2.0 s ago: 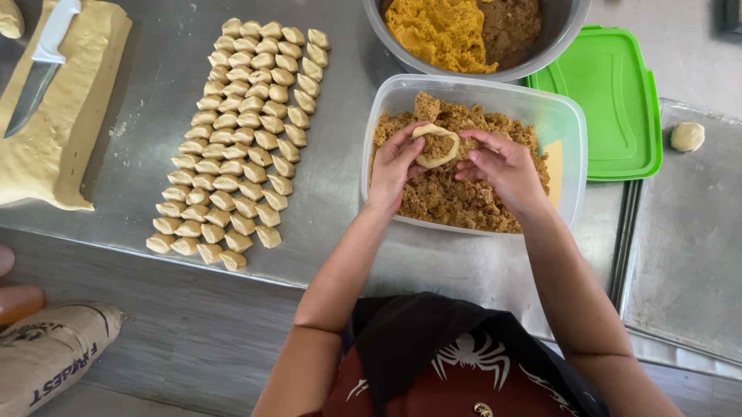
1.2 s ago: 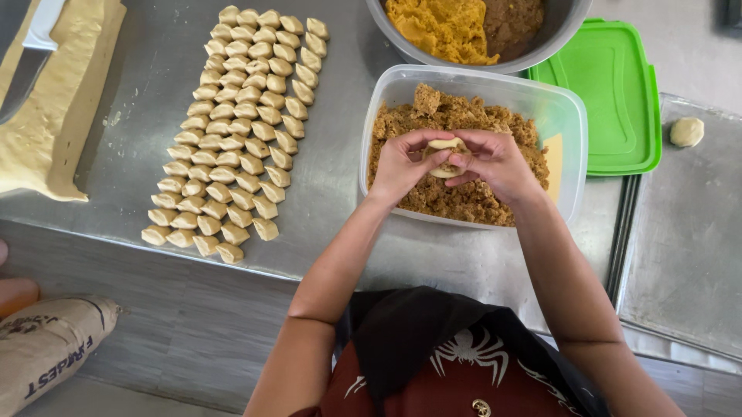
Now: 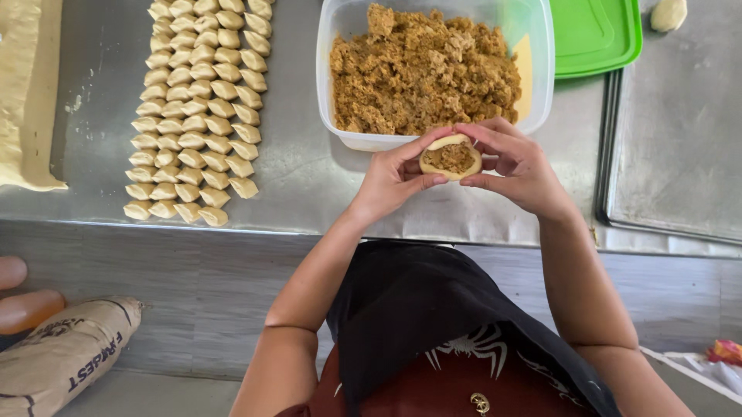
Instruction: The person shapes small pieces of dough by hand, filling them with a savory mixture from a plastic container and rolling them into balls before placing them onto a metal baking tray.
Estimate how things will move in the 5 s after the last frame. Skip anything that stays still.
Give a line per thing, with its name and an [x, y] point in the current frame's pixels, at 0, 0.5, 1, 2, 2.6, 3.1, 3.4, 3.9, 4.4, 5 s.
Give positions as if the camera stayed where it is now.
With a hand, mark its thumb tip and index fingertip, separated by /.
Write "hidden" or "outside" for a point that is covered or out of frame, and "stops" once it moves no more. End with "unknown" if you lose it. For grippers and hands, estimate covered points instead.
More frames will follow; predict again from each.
pale dough piece: [450, 159] [450, 187] [432, 188] [437, 188] [431, 190] [427, 191] [424, 187] [474, 179] [662, 85] [663, 63]
left hand: [443, 180]/[446, 126] [451, 187]/[453, 168] [427, 196]/[431, 175] [422, 186]/[425, 186] [423, 193]/[421, 186] [414, 194]/[414, 187] [413, 206]/[412, 197] [458, 197]/[454, 181] [576, 194]/[577, 188] [548, 185]/[550, 180]
right hand: [465, 183]/[460, 130] [455, 183]/[454, 173] [438, 192]/[434, 181] [441, 186]/[440, 184] [444, 194]/[443, 186] [442, 200]/[438, 187] [436, 218]/[424, 189] [469, 190]/[472, 177] [673, 80]/[688, 77] [656, 71]/[676, 48]

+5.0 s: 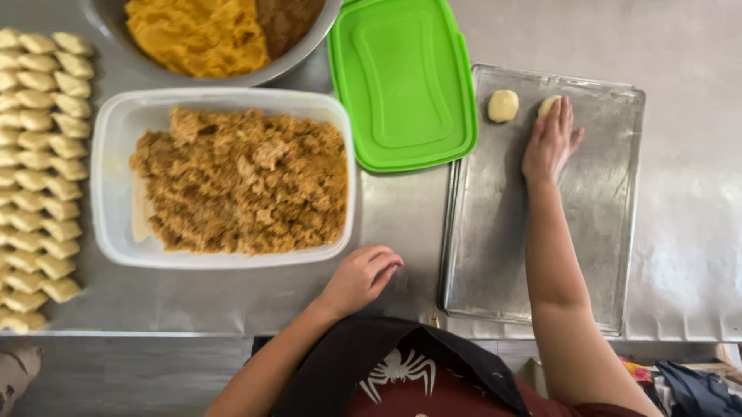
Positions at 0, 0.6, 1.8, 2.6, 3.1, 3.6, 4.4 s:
pale dough piece: [550, 109] hidden hidden hidden hidden [525, 124] [525, 124]
pale dough piece: [60, 288] [60, 288] [186, 306] [209, 288] [184, 168] [112, 181] [117, 181]
left hand: [393, 269]/[396, 263] [215, 265]/[212, 253] [189, 306]/[167, 306] [236, 282]/[207, 277] [165, 172]/[159, 169] [73, 194]/[81, 177] [80, 183]/[87, 174]
right hand: [539, 119]/[558, 98] [301, 270]/[290, 266] [200, 314]/[193, 284] [231, 284]/[233, 264] [218, 188]/[205, 160] [190, 133]/[191, 113] [190, 135]/[185, 115]

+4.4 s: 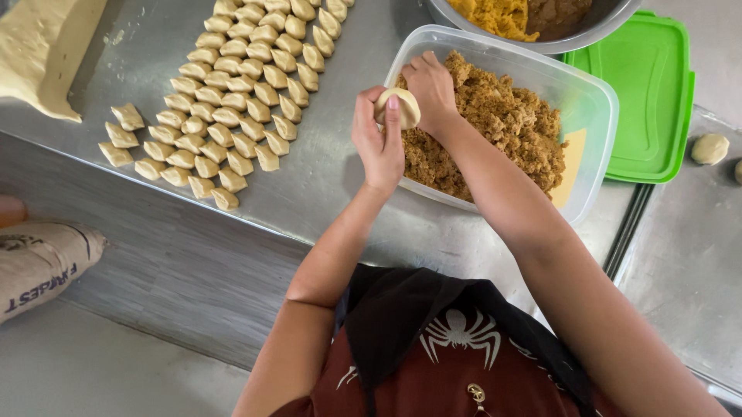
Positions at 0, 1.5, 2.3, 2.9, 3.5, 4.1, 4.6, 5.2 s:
pale dough piece: [398, 109] [469, 108] [476, 120] [478, 113] [483, 119] [498, 123] [489, 113] [507, 122]
lump of brown filling: hidden [504, 112] [487, 120] [479, 124] [485, 126] hidden hidden hidden
left hand: [391, 99]/[387, 94] [465, 114]/[465, 81] [465, 110]/[476, 97] [471, 119]/[481, 96] [472, 116]/[489, 97] [475, 126]/[490, 106] [465, 113]/[483, 101] [478, 128]/[506, 110]
right hand: [402, 96]/[407, 78] [504, 136]/[496, 95] [476, 139]/[491, 93] [485, 127]/[490, 111] [504, 127]/[497, 101] [493, 131]/[509, 127] [478, 133]/[495, 122] [487, 130]/[511, 132]

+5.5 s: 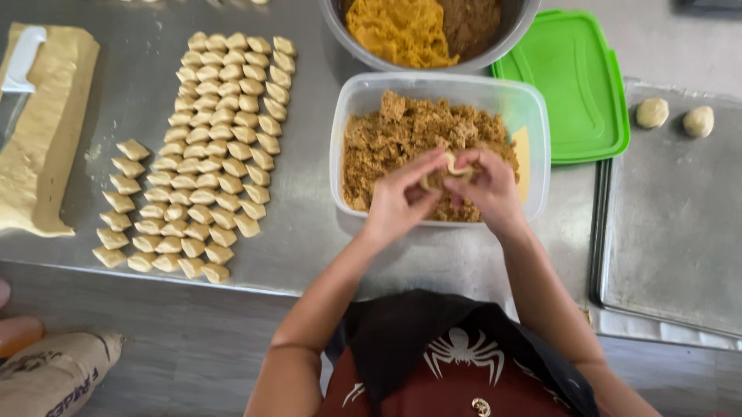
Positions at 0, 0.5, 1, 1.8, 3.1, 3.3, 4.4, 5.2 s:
pale dough piece: [450, 170] [451, 211] [455, 243] [438, 261] [411, 243] [411, 238] [412, 241] [413, 245]
lump of brown filling: hidden [451, 213] [455, 245] hidden hidden hidden hidden hidden
left hand: [435, 186]/[446, 158] [446, 233]/[444, 183] [449, 261]/[450, 227] [436, 274]/[441, 262] [406, 234]/[405, 221] [407, 232]/[409, 219] [408, 250]/[408, 227] [407, 249]/[404, 237]
right hand: [447, 181]/[456, 170] [454, 239]/[456, 186] [458, 265]/[461, 222] [444, 273]/[453, 267] [419, 260]/[413, 238] [413, 254]/[410, 235] [421, 248]/[424, 230] [422, 249]/[419, 236]

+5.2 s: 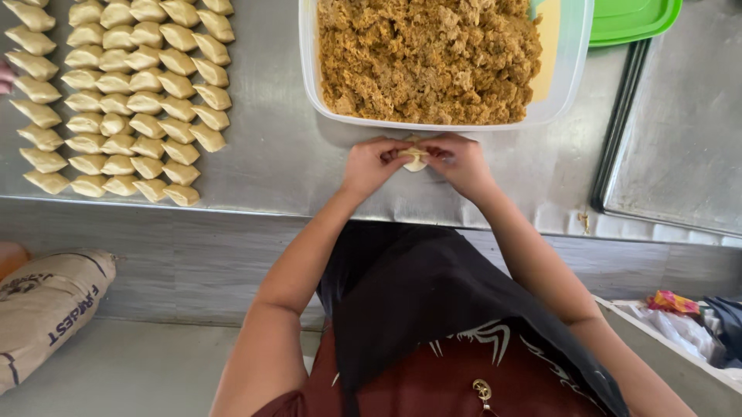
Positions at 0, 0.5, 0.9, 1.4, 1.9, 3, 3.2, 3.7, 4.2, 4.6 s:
pale dough piece: [415, 155] [412, 155] [418, 152] [437, 163] [659, 165] outside outside outside outside outside
pale dough piece: [206, 138] [206, 138] [206, 138] [206, 138] [206, 138] [206, 138] [206, 138] [206, 138] [196, 152] [357, 186]
left hand: [408, 160]/[405, 145] [406, 153]/[403, 149] [385, 156]/[386, 150] [412, 167]/[403, 140] [562, 167]/[554, 147] [533, 168]/[532, 158] [505, 170]/[509, 159] [287, 165]/[281, 157] [216, 152]/[202, 142] [363, 195]/[353, 153]
right hand: [426, 159]/[422, 143] [419, 158]/[422, 153] [419, 177]/[411, 150] [425, 164]/[419, 141] [578, 174]/[586, 148] outside outside [511, 187]/[510, 182] [364, 215]/[354, 208] [367, 213]/[375, 164]

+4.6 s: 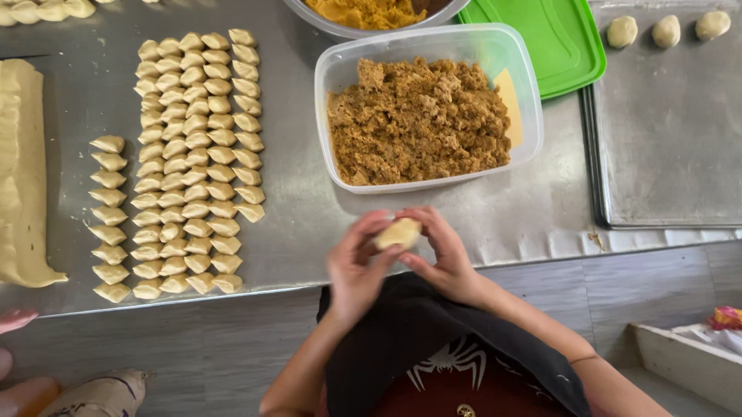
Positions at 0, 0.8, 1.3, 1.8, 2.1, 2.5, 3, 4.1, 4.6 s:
pale dough piece: [398, 234] [478, 220] [454, 211] [372, 143] [382, 144] [386, 137] [387, 141] [380, 95] [379, 93]
left hand: [397, 244]/[382, 213] [465, 220]/[461, 212] [443, 212]/[431, 204] [358, 140]/[354, 141] [374, 140]/[365, 139] [382, 139]/[371, 138] [385, 142]/[374, 141] [381, 95]/[372, 75] [370, 92]/[364, 72]
right hand: [403, 258]/[402, 218] [478, 220]/[485, 201] [454, 218]/[452, 208] [403, 120]/[393, 95] [361, 97]/[363, 63] [361, 92]/[372, 68] [361, 95]/[368, 74] [416, 79]/[408, 66] [415, 95]/[403, 65]

